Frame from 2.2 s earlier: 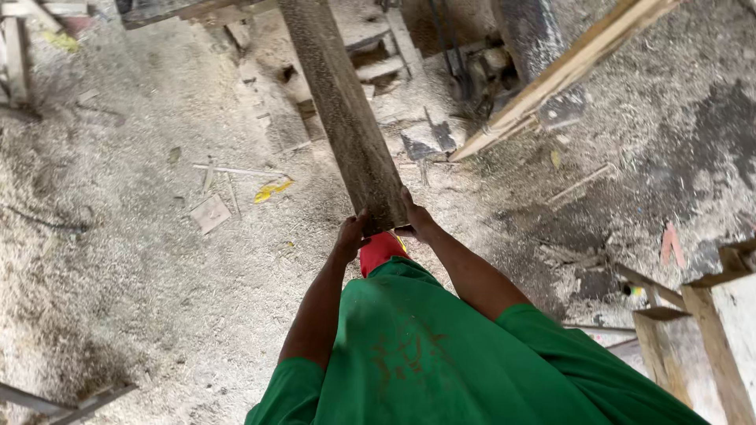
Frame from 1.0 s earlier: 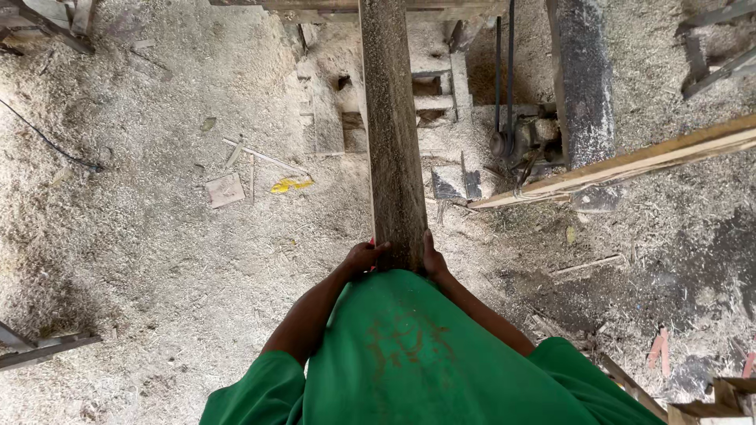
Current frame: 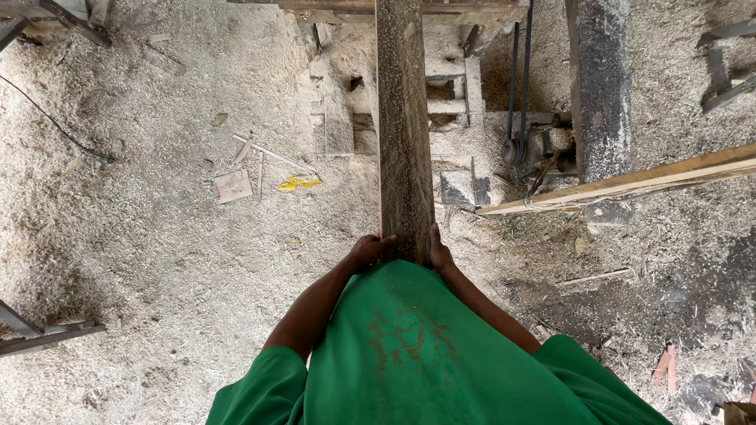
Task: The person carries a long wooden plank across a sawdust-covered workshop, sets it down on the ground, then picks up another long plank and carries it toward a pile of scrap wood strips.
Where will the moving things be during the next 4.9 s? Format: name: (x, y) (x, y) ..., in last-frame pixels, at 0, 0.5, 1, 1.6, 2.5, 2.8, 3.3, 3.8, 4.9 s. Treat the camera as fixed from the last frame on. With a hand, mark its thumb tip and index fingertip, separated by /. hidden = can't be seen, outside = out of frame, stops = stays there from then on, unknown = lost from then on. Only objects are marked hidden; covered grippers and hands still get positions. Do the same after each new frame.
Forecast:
long dark wooden plank: (404, 130) (403, 125) (403, 117) (403, 108) (402, 98) (402, 93) (401, 88) (402, 77) (471, 18)
left hand: (394, 237)/(389, 254) (393, 231)/(386, 248) (393, 226)/(386, 245) (394, 219)/(387, 238) (392, 207)/(385, 227) (393, 201)/(386, 218) (392, 194)/(387, 213) (391, 183)/(386, 201) (254, 139)/(257, 147)
right hand: (434, 220)/(421, 252) (434, 215)/(423, 249) (435, 210)/(421, 237) (433, 202)/(421, 230) (433, 190)/(419, 217) (433, 184)/(420, 215) (433, 177)/(420, 205) (432, 167)/(421, 186) (268, 129)/(287, 122)

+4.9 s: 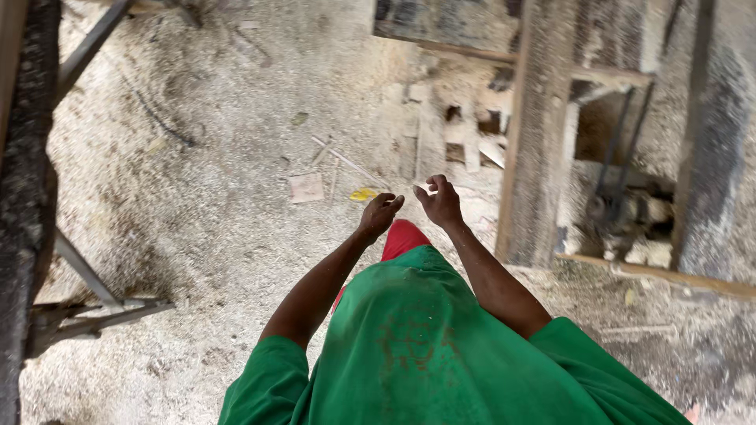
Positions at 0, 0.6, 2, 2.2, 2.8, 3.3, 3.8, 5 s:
long dark wooden plank: (537, 130) (537, 130) (537, 130) (537, 130) outside outside outside outside
left hand: (402, 197)/(393, 197) (286, 10)/(296, 25) outside outside outside outside outside outside
right hand: (416, 188)/(431, 182) outside/(296, 0) outside outside outside outside outside outside

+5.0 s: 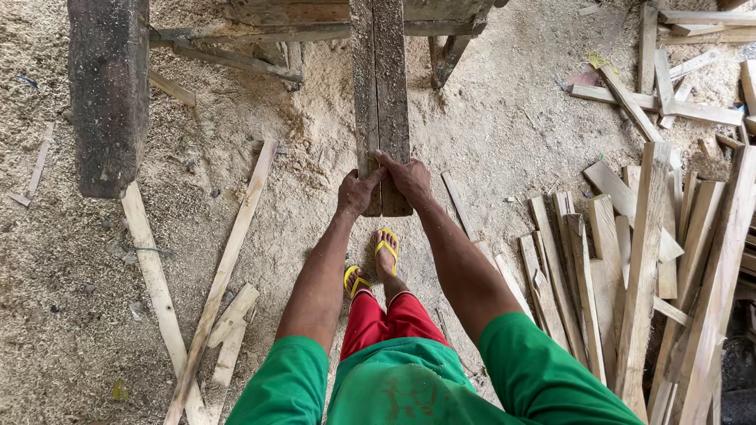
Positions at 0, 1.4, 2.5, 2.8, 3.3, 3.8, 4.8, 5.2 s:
long dark wooden plank: (383, 104) (384, 124) (385, 141) (386, 147) (387, 158) (388, 170) (390, 196) (392, 197)
left hand: (385, 172)/(376, 179) (385, 214)/(378, 219) (386, 252)/(376, 260) (386, 263)/(375, 263) (386, 280)/(380, 280) (386, 305)/(376, 298) (390, 342)/(381, 332) (391, 354)/(381, 343)
right hand: (380, 159)/(399, 179) (381, 200)/(400, 218) (381, 238)/(403, 250) (383, 246)/(400, 258) (383, 264)/(399, 276) (382, 285)/(404, 295) (386, 315)/(405, 324) (387, 325)/(406, 334)

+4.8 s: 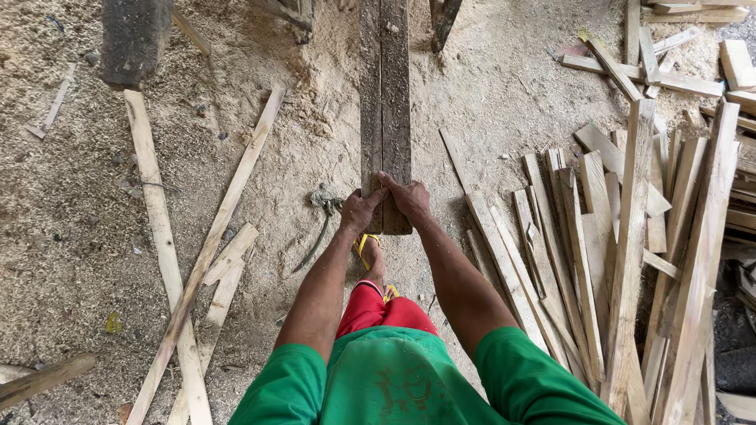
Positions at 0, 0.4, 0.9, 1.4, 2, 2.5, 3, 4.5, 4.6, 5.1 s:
long dark wooden plank: (390, 112) (391, 118) (394, 128) (395, 135) (396, 150) (397, 163) (397, 180) (401, 254) (401, 260) (403, 273)
narrow sawn wooden strip: hidden hidden hidden hidden hidden hidden hidden (373, 254) (373, 259) (376, 272)
left hand: (385, 190)/(377, 198) (386, 203)/(377, 209) (385, 215)/(377, 222) (385, 229)/(377, 234) (386, 247)/(376, 250) (388, 265)/(378, 267) (387, 280)/(378, 280) (389, 331)/(382, 321) (389, 337)/(383, 324) (390, 355)/(383, 351)
right hand: (383, 179)/(400, 201) (383, 189)/(401, 211) (382, 202)/(400, 223) (383, 215)/(400, 233) (383, 232)/(402, 250) (384, 248)/(403, 262) (384, 262)/(402, 278) (386, 314)/(407, 325) (387, 317)/(408, 328) (388, 335)/(410, 340)

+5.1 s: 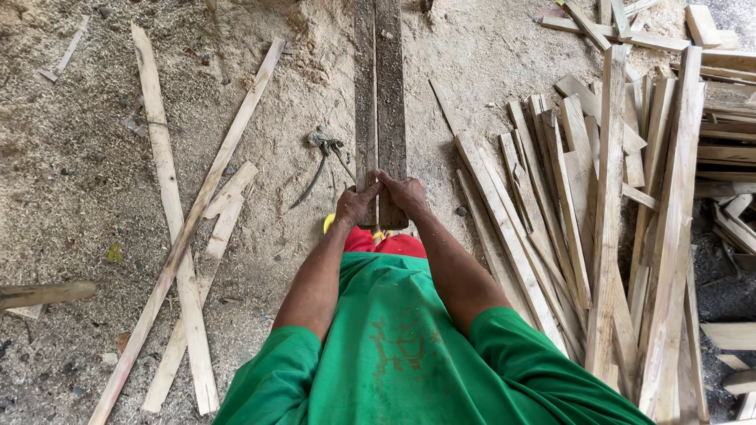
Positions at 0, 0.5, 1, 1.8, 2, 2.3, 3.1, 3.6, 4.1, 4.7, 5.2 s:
long dark wooden plank: (391, 112) (391, 125) (391, 143) (391, 173) (392, 186) (393, 218) (424, 361) (406, 355) (415, 349) (379, 284) (338, 261)
narrow sawn wooden strip: (366, 112) (365, 125) (365, 143) (365, 173) (365, 186) (364, 216) (361, 360) (362, 355) (356, 341) (275, 225) (245, 193)
left hand: (380, 186)/(374, 198) (379, 197)/(373, 207) (378, 213)/(371, 220) (380, 252)/(371, 259) (381, 264)/(371, 270) (380, 299)/(371, 302) outside outside outside (271, 320)/(295, 331) (230, 277)/(257, 282)
right hand: (378, 175)/(399, 196) (378, 184)/(399, 205) (377, 200)/(400, 219) (379, 239)/(401, 258) (379, 251)/(402, 266) (379, 288)/(404, 298) outside outside outside (376, 422)/outside (312, 409)/(335, 392)

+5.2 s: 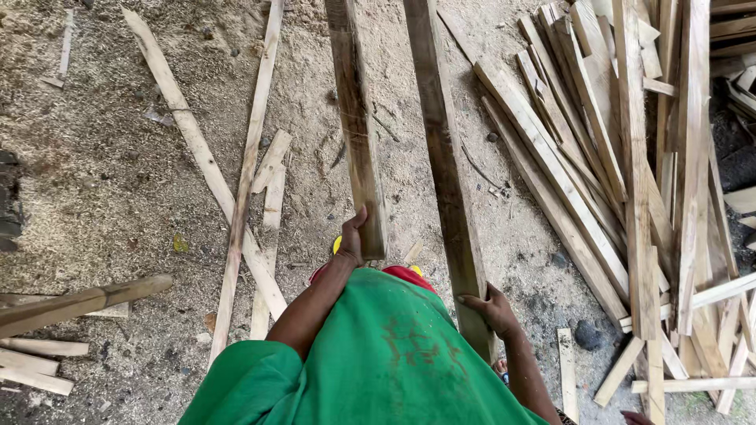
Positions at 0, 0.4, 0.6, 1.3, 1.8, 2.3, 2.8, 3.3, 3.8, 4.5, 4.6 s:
long dark wooden plank: (449, 177) (467, 172) (477, 177) (479, 164) (476, 147) (442, 41) outside outside outside outside outside
narrow sawn wooden strip: (357, 130) (366, 134) (376, 131) (397, 146) (400, 125) (370, 33) outside outside stops
left hand: (363, 207)/(381, 210) (371, 209)/(403, 216) (408, 214)/(413, 222) (441, 247)/(444, 248) (446, 225)/(446, 227) (409, 101)/(407, 103) outside outside (559, 30)/(542, 44) outside outside
right hand: (463, 300)/(471, 288) (486, 303)/(509, 287) (496, 306)/(515, 279) (504, 285)/(524, 270) (498, 250)/(518, 230) (466, 143)/(485, 124) (436, 29)/(453, 8) (501, 76)/(516, 56) (618, 87)/(643, 73) outside (525, 0)/outside

